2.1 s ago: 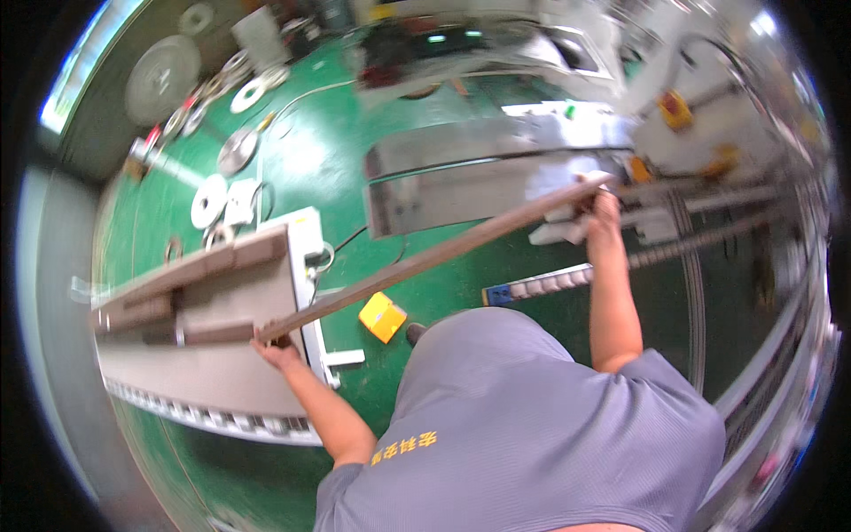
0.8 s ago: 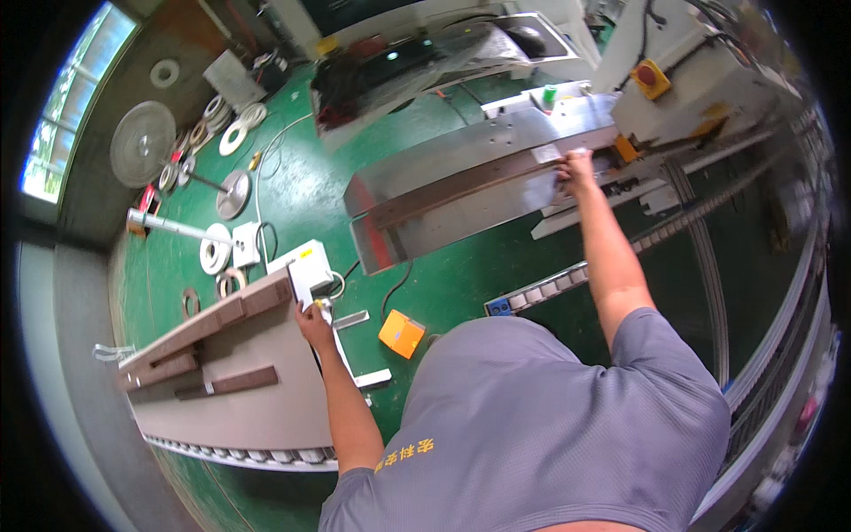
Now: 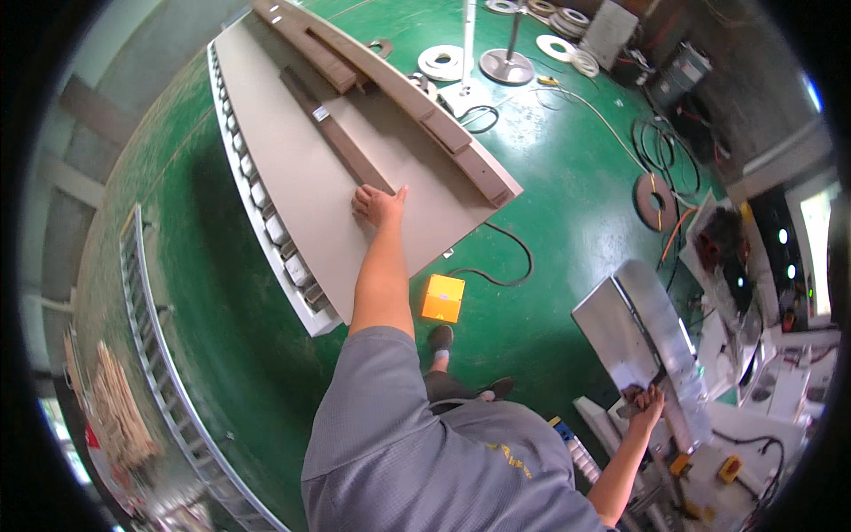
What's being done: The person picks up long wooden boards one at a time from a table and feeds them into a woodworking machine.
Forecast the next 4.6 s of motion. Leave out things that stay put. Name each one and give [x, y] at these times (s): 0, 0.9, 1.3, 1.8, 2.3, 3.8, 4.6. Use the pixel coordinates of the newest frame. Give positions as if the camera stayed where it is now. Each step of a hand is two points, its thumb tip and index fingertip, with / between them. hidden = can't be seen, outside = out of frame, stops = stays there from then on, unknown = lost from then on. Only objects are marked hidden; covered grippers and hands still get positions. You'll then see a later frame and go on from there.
shorter brown wooden board: [335, 133] [233, 298] outside outside [560, 461] [658, 367] [668, 401]
flat metal scraper blade: [644, 395] [535, 330] [443, 457] [522, 404] [653, 437] [624, 397] [573, 384]
left hand: [401, 189]/[364, 186] [249, 340]/[226, 339] [444, 473]/[402, 519] [516, 410]/[508, 446] [356, 261]/[366, 240] [511, 257]/[511, 250] [447, 341]/[443, 330]
right hand: [661, 389]/[656, 387] [529, 314]/[525, 270] [428, 432]/[413, 477] [489, 389]/[503, 379] [651, 468]/[650, 392] [659, 390]/[656, 389] [585, 350]/[591, 337]

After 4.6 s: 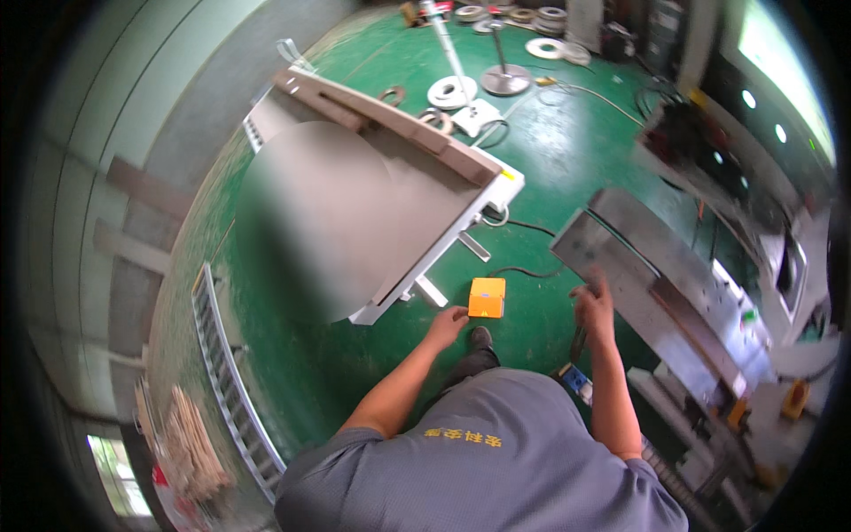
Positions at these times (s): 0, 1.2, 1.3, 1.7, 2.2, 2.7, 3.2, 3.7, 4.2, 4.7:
long brown wooden board: [324, 105] [325, 120] [325, 120] [321, 116] [309, 106] [313, 115] [329, 139] [327, 194] [287, 261] [172, 356]
flat metal scraper blade: [581, 332] [452, 215] [451, 215] [450, 217] [450, 218] [450, 216] [490, 294] [550, 329] [466, 330] [247, 326]
left hand: [465, 319]/[464, 311] [360, 145]/[342, 145] [360, 145]/[340, 145] [361, 139]/[334, 147] [357, 139]/[334, 148] [385, 167]/[358, 176] [461, 211]/[432, 219] [460, 275]/[445, 279] [418, 369]/[412, 361] [230, 341]/[199, 342]
right hand: [581, 294]/[589, 282] [442, 213]/[449, 222] [442, 213]/[449, 222] [441, 216]/[447, 224] [441, 218]/[447, 228] [438, 212]/[446, 222] [480, 279]/[481, 262] [542, 314]/[538, 300] [449, 320]/[447, 295] [267, 328]/[219, 308]

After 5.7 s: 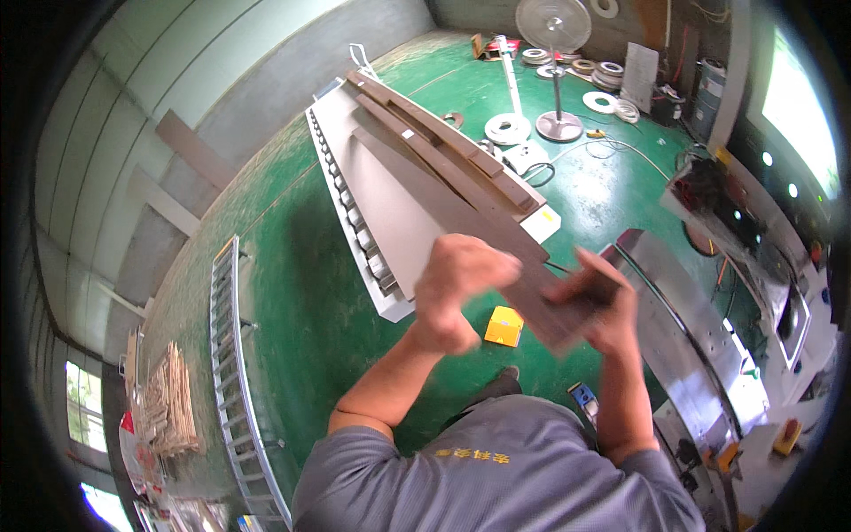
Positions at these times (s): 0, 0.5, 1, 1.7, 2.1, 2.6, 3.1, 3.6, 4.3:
long brown wooden board: [445, 206] [583, 258] [645, 289] [678, 302] [682, 303] [677, 303] [695, 325] [692, 317] [680, 314]
long brown wooden board: [432, 157] [432, 157] [432, 157] [432, 157] [432, 157] [432, 157] [432, 157] [432, 157] [440, 182]
flat metal scraper blade: [598, 293] [625, 359] [634, 389] [675, 416] [639, 368] [659, 386] [644, 349] [670, 405] [635, 371]
left hand: [475, 297]/[485, 248] [441, 206]/[458, 205] [493, 169]/[500, 176] [544, 214]/[543, 226] [597, 249]/[595, 262] [551, 213]/[549, 224] [592, 250]/[591, 262] [567, 221]/[565, 233] [503, 234]/[467, 220]
right hand: [567, 314]/[576, 255] [734, 471]/[732, 461] [669, 363]/[677, 391] [702, 399]/[706, 415] [658, 358]/[680, 385] [681, 369]/[692, 395] [655, 341]/[677, 369] [697, 387]/[702, 395] [661, 349]/[666, 347]

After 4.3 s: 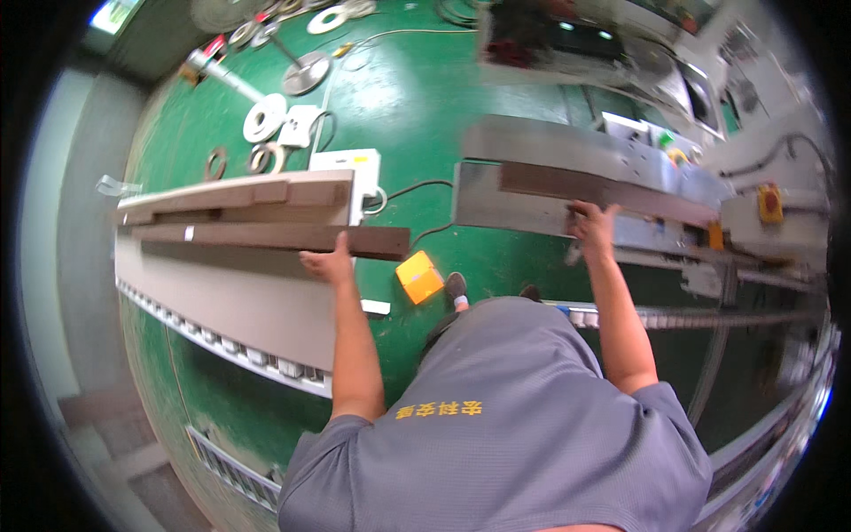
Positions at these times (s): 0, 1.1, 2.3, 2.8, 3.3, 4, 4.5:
long brown wooden board: [598, 190] [689, 243] hidden hidden hidden hidden hidden
long brown wooden board: [253, 237] [264, 342] outside hidden [520, 238] [560, 185] [632, 203]
flat metal scraper blade: [576, 243] [521, 252] [287, 460] [571, 334] [586, 258] [590, 231] hidden
left hand: [347, 230]/[306, 248] [417, 348]/[422, 352] [302, 492]/outside [244, 452]/[207, 394] [262, 242]/[273, 229] [333, 162]/[348, 161] [406, 164]/[418, 173]
right hand: [584, 207]/[586, 200] [496, 236]/[492, 221] [294, 450]/[217, 482] [553, 340]/[533, 330] [699, 240]/[696, 242] [606, 202]/[637, 216] [660, 215]/[686, 230]

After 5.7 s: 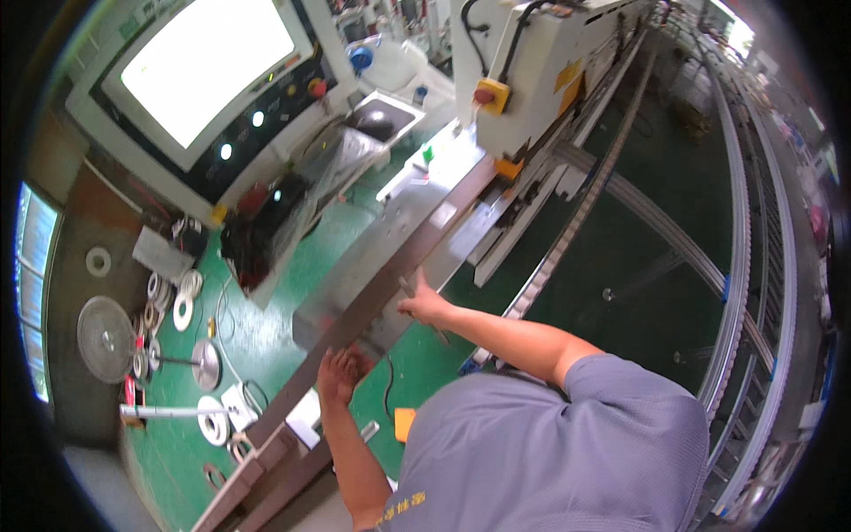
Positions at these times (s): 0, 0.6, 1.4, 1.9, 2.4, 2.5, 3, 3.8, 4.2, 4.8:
long brown wooden board: [386, 282] [377, 288] [393, 276] [435, 221] [463, 223] [463, 223] hidden hidden hidden hidden
long brown wooden board: [290, 485] [290, 485] [246, 517] outside outside outside outside outside outside outside
flat metal scraper blade: [423, 309] [464, 259] [441, 302] [466, 230] [400, 342] [378, 372] outside outside outside [394, 407]
left hand: [330, 356]/[340, 355] [305, 391]/[314, 390] [321, 436]/[303, 466] [344, 433]/[354, 456] [426, 466]/[435, 465] [411, 494]/[416, 496] outside outside outside [291, 524]/[285, 507]
right hand: [405, 303]/[431, 267] [456, 207]/[442, 229] [415, 285]/[405, 281] [449, 208]/[448, 213] [375, 347]/[363, 337] [357, 384]/[341, 376] outside outside outside [479, 148]/[460, 135]

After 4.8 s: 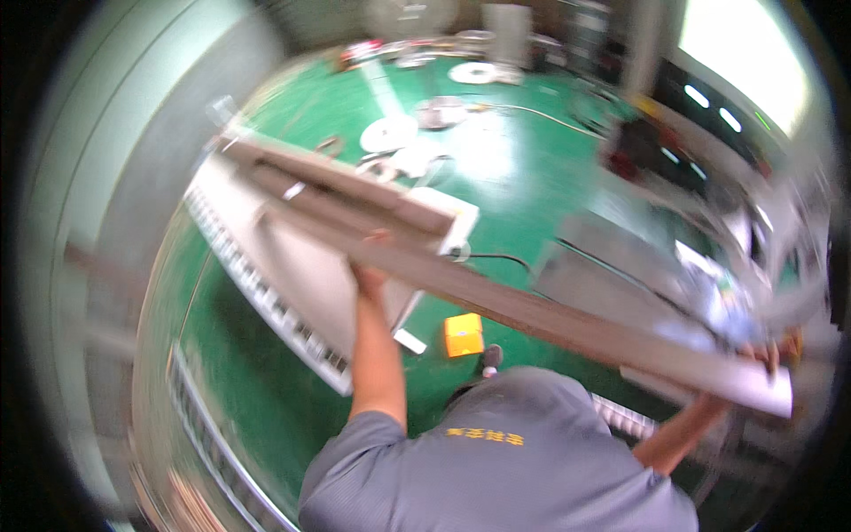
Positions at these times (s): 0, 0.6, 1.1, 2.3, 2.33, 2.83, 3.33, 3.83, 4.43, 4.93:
long brown wooden board: [485, 295] [602, 280] [636, 283] [624, 277] [630, 280] [657, 299] [653, 293] [664, 299] [682, 320] [708, 346]
long brown wooden board: [332, 210] [332, 210] [332, 210] [332, 210] [332, 210] [332, 210] [332, 210] [332, 210] [342, 214] [324, 266]
flat metal scraper blade: [574, 349] [619, 357] [664, 346] [675, 354] [678, 359] [622, 333] [664, 362] [614, 323] [675, 352] [600, 330]
left hand: [350, 243]/[367, 232] [418, 205]/[431, 209] [480, 224]/[485, 234] [487, 224]/[491, 233] [492, 224]/[495, 234] [541, 248]/[542, 262] [501, 227]/[504, 235] [517, 249]/[507, 234] [472, 269]/[429, 283] [442, 362]/[450, 369]
right hand: [770, 360]/[779, 343] [639, 325]/[661, 333] [675, 328]/[694, 350] [685, 335]/[685, 333] [689, 337]/[689, 335] [628, 309]/[652, 322] [688, 336]/[698, 340] [622, 300]/[623, 295] [693, 326]/[688, 329] [590, 306]/[594, 297]

